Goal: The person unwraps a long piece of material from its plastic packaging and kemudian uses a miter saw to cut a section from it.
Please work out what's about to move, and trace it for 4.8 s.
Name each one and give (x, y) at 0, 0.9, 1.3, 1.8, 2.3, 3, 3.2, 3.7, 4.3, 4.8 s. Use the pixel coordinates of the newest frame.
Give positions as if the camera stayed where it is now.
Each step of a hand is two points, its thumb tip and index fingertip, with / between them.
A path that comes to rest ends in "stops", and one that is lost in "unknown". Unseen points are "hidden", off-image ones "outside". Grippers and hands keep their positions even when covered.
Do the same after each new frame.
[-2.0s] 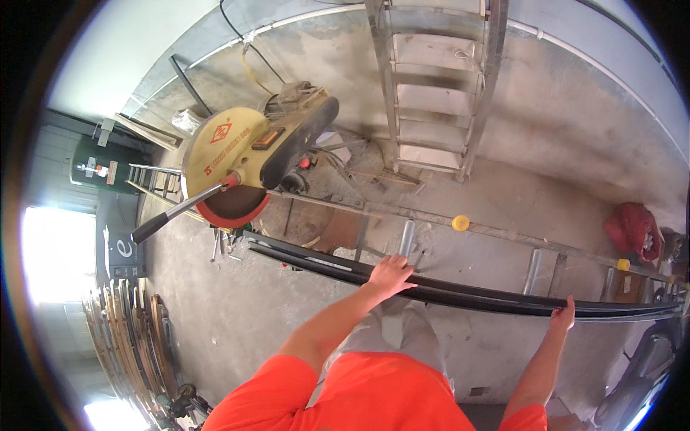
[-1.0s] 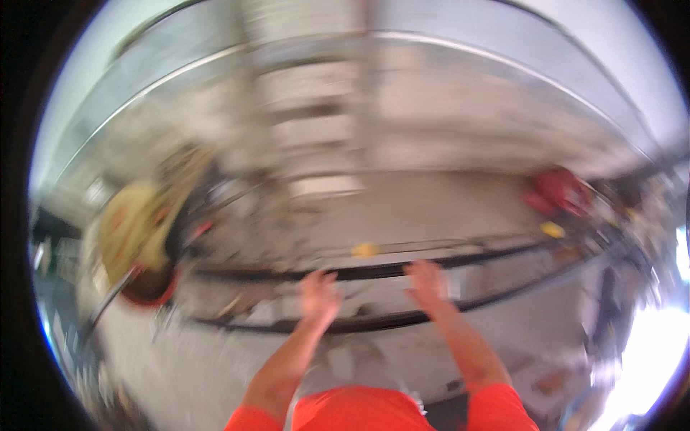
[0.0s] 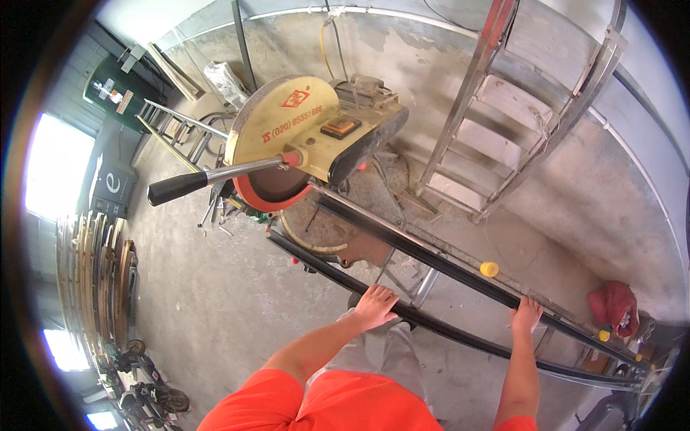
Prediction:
long black profile bar: (466, 278) (464, 276) (443, 271) (500, 293) (500, 304) (467, 284) (467, 282) (467, 286) (475, 290) (476, 290)
long black profile bar: (447, 331) (447, 331) (447, 331) (464, 331) (463, 342) (454, 340) stops
yellow miter saw head with handle: (282, 129) (282, 129) (282, 129) (282, 129) (282, 129) (282, 129) (282, 129) (269, 125) (279, 176) (295, 186)
left hand: (393, 309)/(394, 294) (363, 235)/(357, 229) (361, 239)/(356, 236) (278, 236)/(268, 231) (301, 256)/(293, 244) (322, 277)/(313, 259) (309, 269)/(303, 256) (168, 189)/(188, 176) (230, 295)/(239, 276) (266, 294)/(262, 283)
right hand: (513, 310)/(524, 298) (490, 299)/(501, 288) (375, 240)/(372, 251) (376, 231)/(370, 243) (382, 233)/(376, 246) (387, 234)/(383, 244) (387, 234)/(383, 244) (389, 232)/(385, 242) stops

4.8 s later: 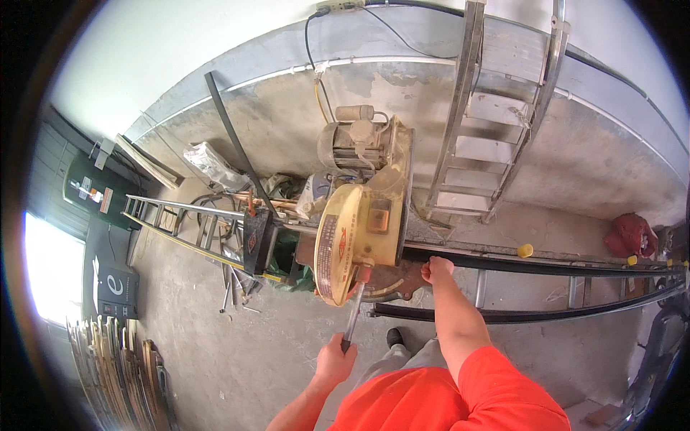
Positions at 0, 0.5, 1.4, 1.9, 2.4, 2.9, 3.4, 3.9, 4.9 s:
long black profile bar: (528, 267) (529, 266) (529, 266) (529, 264) (529, 267) (525, 267) (488, 267) (542, 325) (542, 325)
yellow miter saw head with handle: (341, 242) (342, 245) (346, 248) (350, 249) (334, 226) (331, 184) stops
left hand: (355, 348)/(345, 340) (356, 347)/(347, 340) (360, 346)/(352, 340) (364, 342)/(357, 338) (327, 336)/(331, 315) (294, 252)/(308, 250) (247, 297)/(250, 295) (310, 301)/(324, 314) outside
right hand: (430, 258)/(430, 261) (430, 257)/(429, 261) (430, 258)/(429, 261) (434, 257)/(433, 260) (430, 258)/(429, 262) (451, 261)/(449, 265) (390, 248)/(386, 252) (335, 286)/(331, 290) (336, 413)/(338, 411)

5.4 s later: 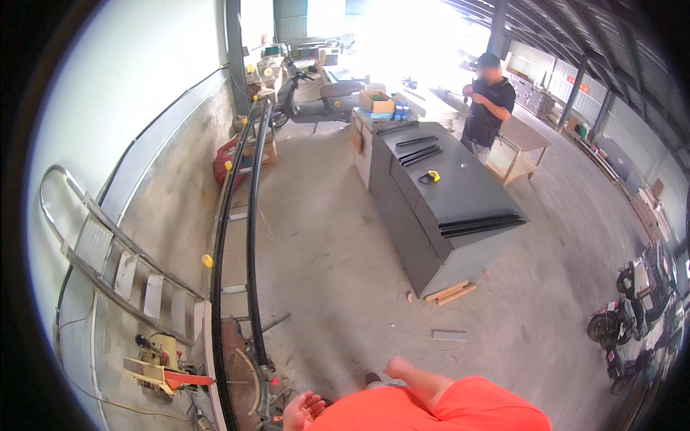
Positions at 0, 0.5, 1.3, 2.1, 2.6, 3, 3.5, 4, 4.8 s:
long black profile bar: (220, 242) (212, 280) (208, 289) (203, 285) (207, 279) (210, 281) stops
yellow miter saw head with handle: (156, 377) (156, 377) (156, 377) (156, 377) (156, 377) (166, 374) (212, 371) (223, 373) (230, 377)
left hand: (298, 398)/(307, 398) (241, 427)/(247, 427) outside outside (240, 424)/(240, 422) (247, 426)/(246, 424) (246, 428)/(244, 426) stops
right hand: (381, 373)/(386, 373) (343, 378)/(349, 377) (349, 369)/(354, 367) (302, 334)/(304, 335) (125, 328)/(119, 307) (185, 354)/(175, 342) (261, 367)/(270, 355) (271, 366)/(281, 360) (278, 369)/(286, 363)

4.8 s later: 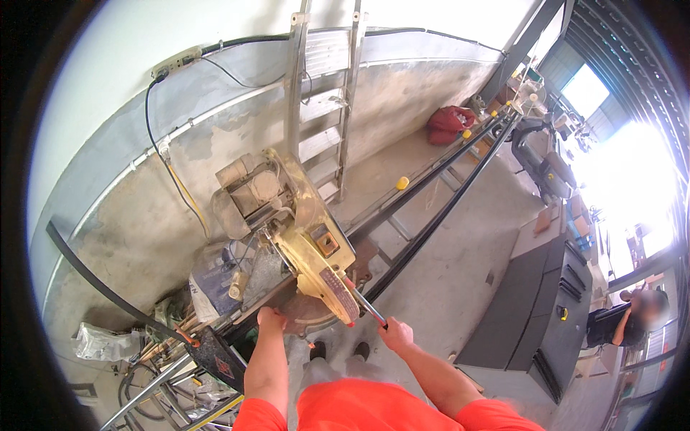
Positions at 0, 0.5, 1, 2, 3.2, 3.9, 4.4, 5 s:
long black profile bar: (397, 205) (416, 182) (416, 182) (416, 182) (416, 182) hidden hidden hidden
yellow miter saw head with handle: (318, 275) (303, 236) (296, 236) stops
short black profile piece: hidden (271, 302) (349, 329) (555, 306) hidden hidden hidden hidden
left hand: (268, 310)/(270, 308) (271, 311)/(273, 311) (352, 334)/(355, 341) (371, 351)/(369, 358) (209, 373)/(198, 365) (198, 327)/(191, 332) (200, 336)/(191, 337) (200, 343)/(196, 348)
right hand: (380, 326)/(388, 328) (385, 278)/(401, 273) (392, 357)/(406, 339) (543, 307)/(539, 314) (361, 376)/(360, 373) (249, 373)/(255, 369) stops

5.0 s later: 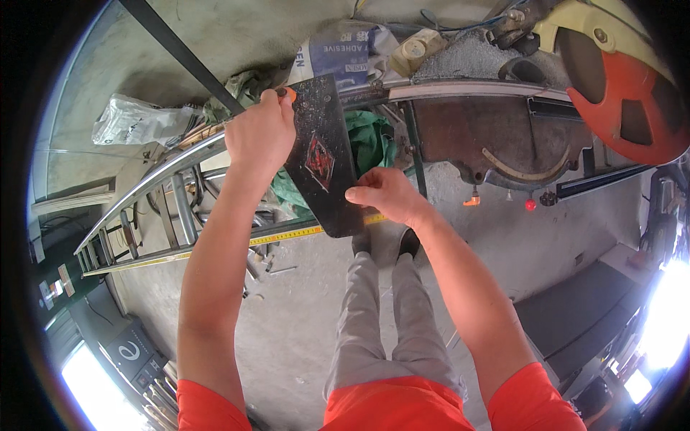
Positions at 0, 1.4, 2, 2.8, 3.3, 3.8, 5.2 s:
black stop plate with orange lever: (319, 157) (325, 155) (322, 156) (321, 157) (319, 156) (323, 153) (330, 149)
left hand: (287, 101)/(272, 111) (276, 115)/(267, 115) (263, 60)/(267, 61) (292, 46)/(290, 50) (289, 46)/(291, 47) (288, 46)/(292, 46) (346, 71)/(342, 72)
right hand: (349, 194)/(359, 193) (355, 193)/(363, 184) (357, 192)/(363, 183) (360, 192)/(364, 184) (362, 173)/(364, 173) (385, 126)/(376, 140) (498, 268)/(498, 262)

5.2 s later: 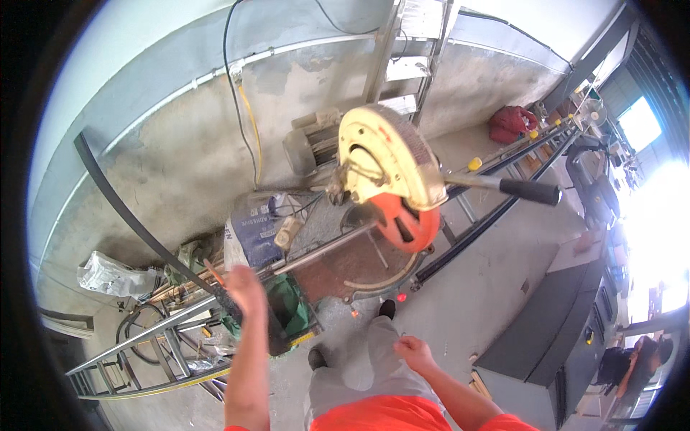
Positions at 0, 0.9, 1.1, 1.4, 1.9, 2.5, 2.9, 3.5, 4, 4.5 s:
long black profile bar: (491, 170) (486, 173) (482, 172) (484, 170) (474, 167) (470, 167) (491, 156) (522, 142) (541, 148) (541, 148)
yellow miter saw head with handle: (390, 159) (390, 159) (390, 159) (390, 159) (389, 168) (395, 226) (387, 233) (374, 238) (379, 233) (384, 162)
short black profile piece: hidden hidden hidden hidden hidden hidden hidden hidden (303, 268) (308, 297)
left hand: (249, 268)/(248, 267) (304, 286)/(316, 286) (281, 292)/(294, 292) (306, 277)/(319, 282) (326, 264)/(338, 260) (327, 266)/(336, 262) (319, 266)/(323, 263) (315, 267)/(321, 265) (316, 264)/(320, 263) (313, 307)/(314, 317)
right hand: (393, 347)/(397, 343) (482, 286)/(480, 281) (495, 258)/(491, 255) (600, 181)/(572, 165) (501, 201)/(511, 174) (469, 302)/(480, 301) (446, 304)/(457, 310) (437, 305)/(445, 311) (448, 309)/(457, 307) (511, 188)/(509, 167)

